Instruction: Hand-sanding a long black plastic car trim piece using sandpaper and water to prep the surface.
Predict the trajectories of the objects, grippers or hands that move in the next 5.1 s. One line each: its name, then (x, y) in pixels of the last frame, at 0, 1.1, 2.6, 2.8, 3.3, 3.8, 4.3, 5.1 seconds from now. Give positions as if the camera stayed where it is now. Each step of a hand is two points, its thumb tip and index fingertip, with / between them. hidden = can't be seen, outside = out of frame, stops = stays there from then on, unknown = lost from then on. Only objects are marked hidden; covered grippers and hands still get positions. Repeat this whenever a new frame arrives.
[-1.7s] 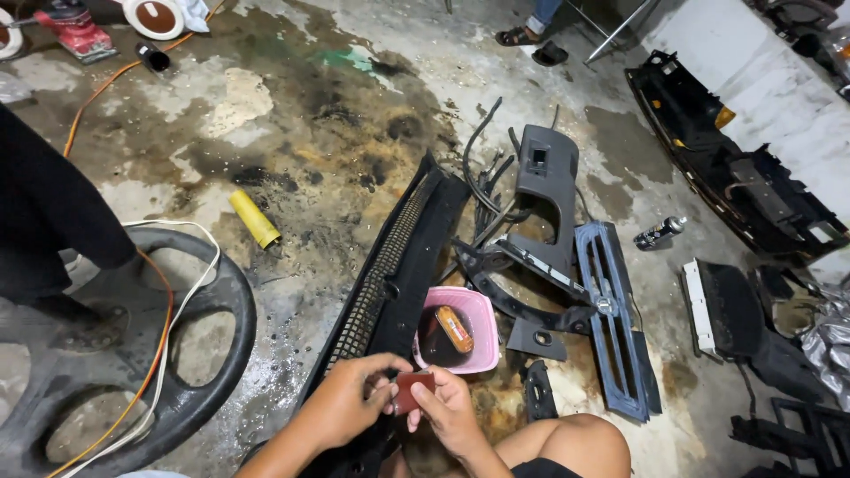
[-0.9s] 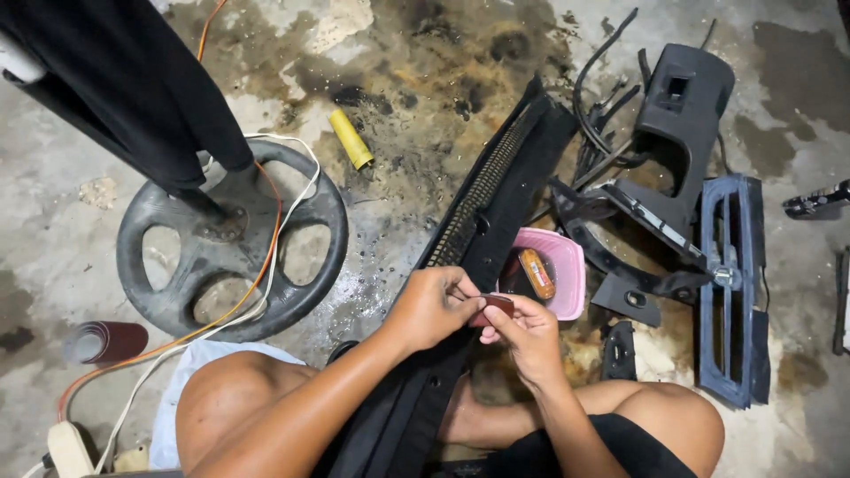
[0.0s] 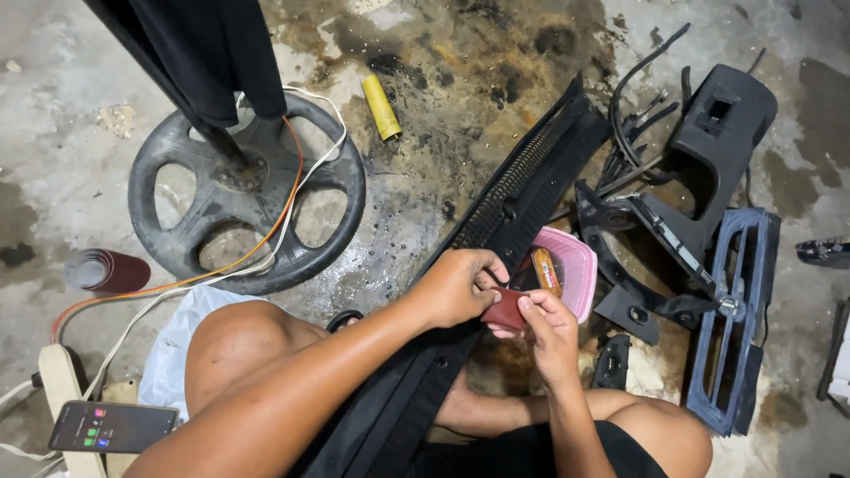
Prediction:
long black plastic car trim piece: (475, 250) (475, 250) (486, 289) (482, 292) (469, 302) (466, 297) (466, 295) (460, 293)
small reddish-brown sandpaper piece: (506, 308) (505, 308) (527, 304) (541, 289) (501, 309) (489, 326) (491, 309) (500, 326)
left hand: (493, 297)/(499, 284) (496, 299)/(507, 284) (476, 285)/(452, 234) (478, 270)/(457, 226) (470, 263)/(453, 222) (467, 262)/(451, 223) (466, 265)/(452, 227) (462, 262)/(449, 220)
right hand: (523, 297)/(517, 300) (518, 307)/(535, 306) (519, 299)/(517, 289) (536, 278)/(527, 279) (488, 316)/(491, 296) (476, 330)/(474, 324) (472, 326)/(476, 308) (490, 328)/(492, 325)

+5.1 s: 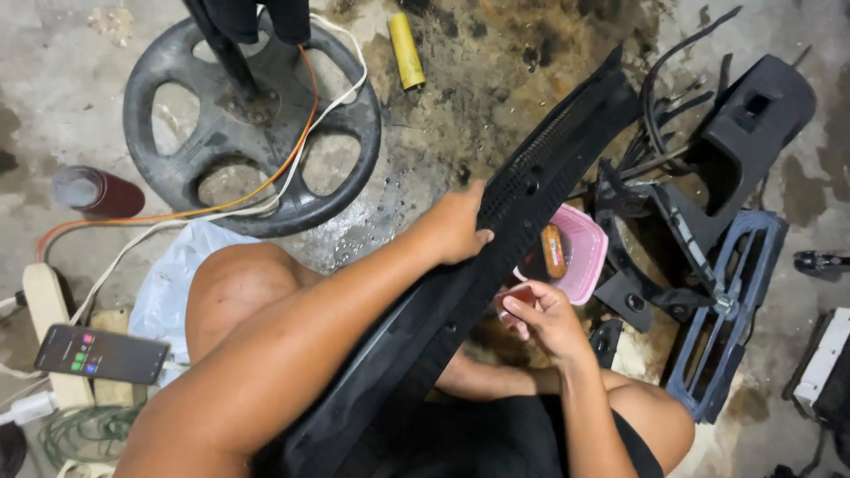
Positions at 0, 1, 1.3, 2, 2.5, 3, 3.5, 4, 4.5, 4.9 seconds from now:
long black plastic car trim piece: (481, 263) (495, 222) (495, 222) (495, 222) (476, 267) (474, 267) (471, 266) (473, 274) (478, 265) (477, 268)
small reddish-brown sandpaper piece: (515, 300) (543, 300) (543, 300) (536, 291) (498, 289) (503, 302) (498, 296) (494, 299) (510, 315) (500, 319)
left hand: (488, 232)/(477, 187) (518, 285)/(524, 285) (514, 284)/(525, 285) (510, 268)/(512, 272) (491, 250)/(471, 222) (487, 248)/(470, 220) (482, 253)/(465, 225) (478, 254)/(461, 226) (482, 251)/(463, 225) (487, 253)/(467, 221)
right hand: (505, 301)/(507, 298) (539, 302)/(543, 280) (539, 297)/(539, 282) (524, 279)/(523, 287) (478, 292)/(489, 290) (484, 302)/(496, 310) (480, 299)/(493, 303) (477, 295)/(485, 292) (494, 314)/(501, 313) (479, 317)/(486, 319)

